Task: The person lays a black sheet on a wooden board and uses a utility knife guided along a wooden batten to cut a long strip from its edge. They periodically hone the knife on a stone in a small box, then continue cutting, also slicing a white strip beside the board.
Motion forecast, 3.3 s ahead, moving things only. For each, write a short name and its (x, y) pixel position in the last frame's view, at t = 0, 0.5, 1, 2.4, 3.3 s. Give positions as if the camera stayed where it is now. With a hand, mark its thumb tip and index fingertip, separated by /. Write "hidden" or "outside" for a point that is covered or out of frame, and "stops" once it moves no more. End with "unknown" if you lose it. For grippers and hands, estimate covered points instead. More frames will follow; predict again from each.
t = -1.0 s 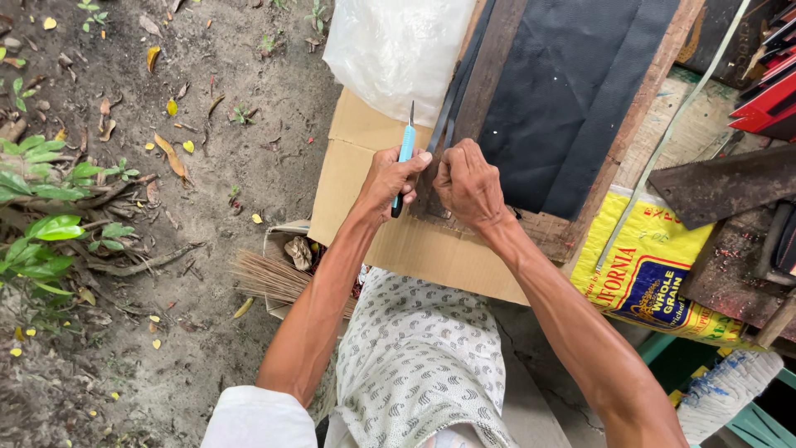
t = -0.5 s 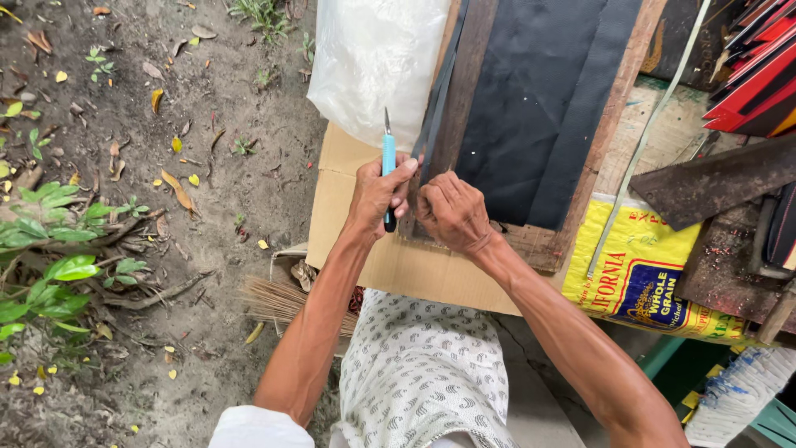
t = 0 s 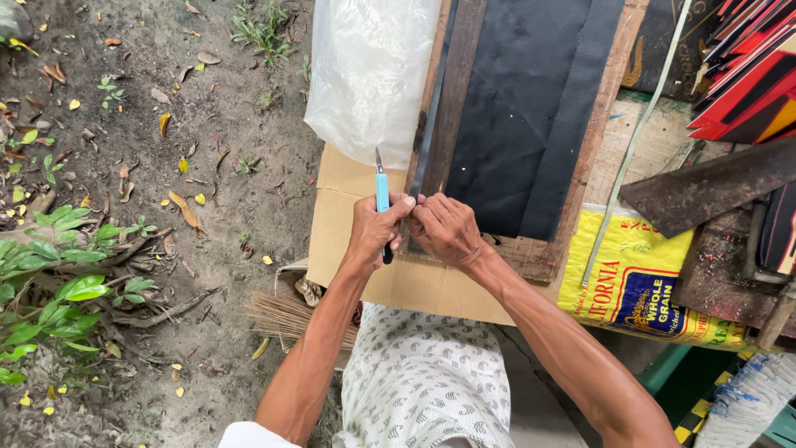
light blue utility knife: (382, 199) (357, 189) (357, 176) (368, 226) outside
long thin black strip: (433, 100) (441, 52) outside (443, 28) (447, 24)
left hand: (411, 199)/(417, 203) (392, 188)/(394, 193) (392, 176)/(398, 183) (395, 218)/(396, 226) outside
right hand: (415, 215)/(418, 211) (451, 89)/(423, 100) outside outside/(457, 11) outside

